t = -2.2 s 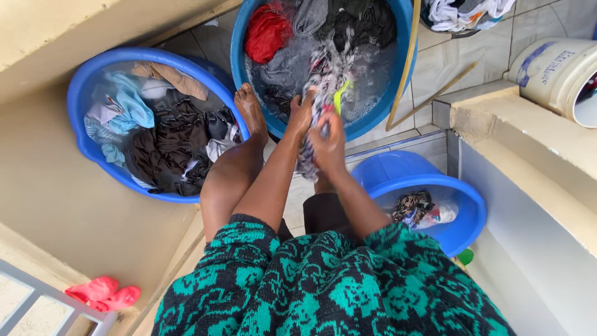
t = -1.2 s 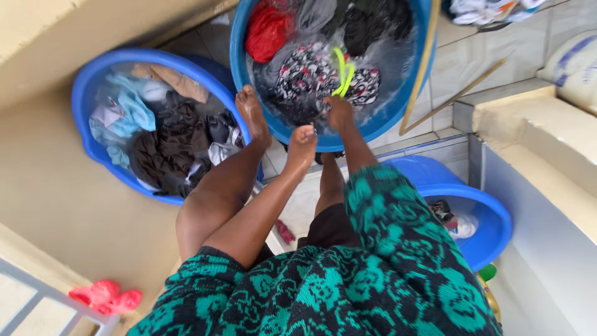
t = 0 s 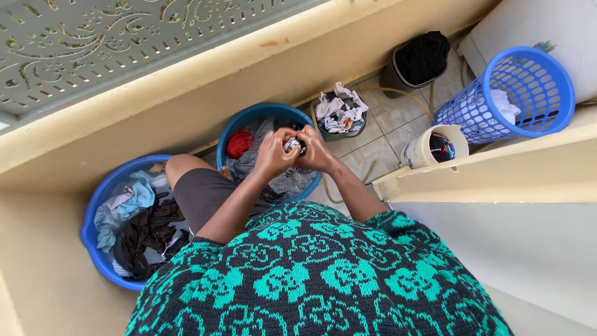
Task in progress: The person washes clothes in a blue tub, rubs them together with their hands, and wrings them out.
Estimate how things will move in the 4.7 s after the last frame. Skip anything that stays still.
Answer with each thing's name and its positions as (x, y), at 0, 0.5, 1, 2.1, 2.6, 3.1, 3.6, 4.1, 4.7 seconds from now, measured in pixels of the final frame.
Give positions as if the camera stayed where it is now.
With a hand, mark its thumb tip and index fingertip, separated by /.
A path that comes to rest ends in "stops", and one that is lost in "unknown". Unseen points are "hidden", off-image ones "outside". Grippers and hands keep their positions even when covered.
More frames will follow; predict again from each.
black, white and red patterned garment with neon yellow trim: (294, 146) (294, 140) (286, 148) (292, 132) (292, 139) (289, 141) (286, 125) (283, 145) (296, 191)
left hand: (295, 145)/(289, 133) (283, 125)/(302, 134) (288, 137)/(295, 139) (267, 145)/(291, 140) (290, 121)/(297, 121) (289, 122)/(271, 119) (240, 97)/(266, 80) (278, 117)/(278, 119) (300, 167)/(287, 161)
right hand: (291, 158)/(292, 135) (303, 125)/(302, 119) (307, 137)/(291, 148) (322, 143)/(288, 138) (308, 153)/(298, 153) (309, 136)/(281, 139) (325, 138)/(276, 143) (280, 171)/(285, 153) (294, 197)/(303, 190)

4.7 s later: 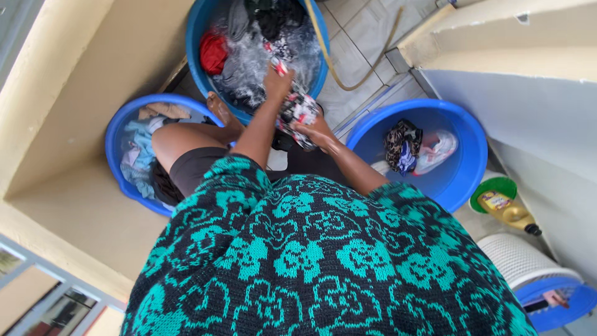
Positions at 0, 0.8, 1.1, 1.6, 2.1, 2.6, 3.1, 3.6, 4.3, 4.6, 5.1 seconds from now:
black, white and red patterned garment with neon yellow trim: (297, 110) hidden hidden hidden hidden (369, 156) stops
black, white and red patterned garment: (279, 49) (279, 49) (277, 53) (267, 71) (268, 79) (271, 62) (275, 81) (282, 72) (269, 104) (272, 77) (259, 74)
left hand: (295, 73)/(277, 65) (261, 96)/(262, 96) (264, 97)/(267, 98) (269, 87)/(277, 96) (269, 102)/(267, 105) (284, 84)/(284, 84) (274, 82)/(285, 87) (280, 95)/(288, 102) (262, 89)/(283, 86) (263, 83)/(277, 84) (258, 52)/(266, 63)
right hand: (294, 128)/(304, 109) (297, 74)/(294, 67) (283, 71)/(280, 55) (282, 77)/(285, 69) (293, 80)/(292, 74) (276, 68)/(285, 55) (272, 94)/(274, 90) (300, 80)/(300, 67) (280, 111)/(269, 105) (290, 70)/(291, 65) (272, 76)/(264, 77)

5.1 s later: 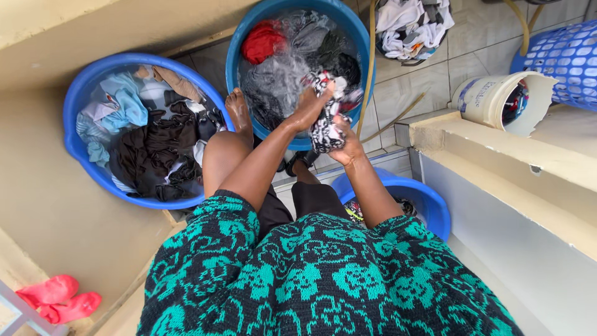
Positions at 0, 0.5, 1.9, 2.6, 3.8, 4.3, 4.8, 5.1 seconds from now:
black, white and red patterned garment: (327, 112) (334, 136) (336, 128) (320, 98) (322, 125) (310, 121) (366, 209) (384, 213)
left hand: (328, 87)/(320, 94) (298, 72)/(325, 86) (306, 90)/(335, 96) (326, 86)/(313, 79) (326, 83)/(319, 86) (320, 94)/(312, 96) (350, 164)/(351, 148) (303, 121)/(300, 122)
right hand: (339, 121)/(325, 113) (366, 141)/(327, 126) (349, 152)/(320, 136) (314, 126)/(325, 119) (317, 134)/(317, 133) (297, 131)/(302, 131) (357, 205)/(360, 209) (338, 145)/(341, 142)

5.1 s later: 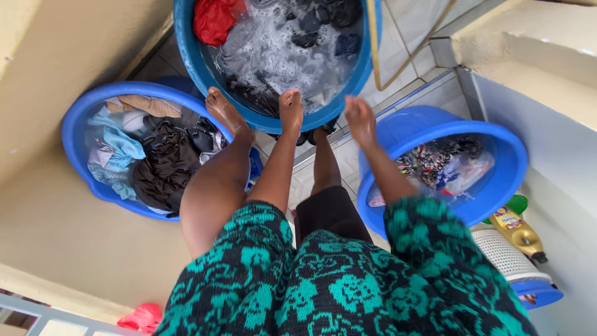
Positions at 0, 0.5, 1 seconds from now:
navy blue garment: (347, 45) (313, 65) (305, 84)
left hand: (299, 91)/(297, 90) (285, 104)/(288, 106) (291, 88)/(291, 92)
right hand: (350, 108)/(353, 100) (314, 75)/(320, 62) (321, 63)/(327, 57)

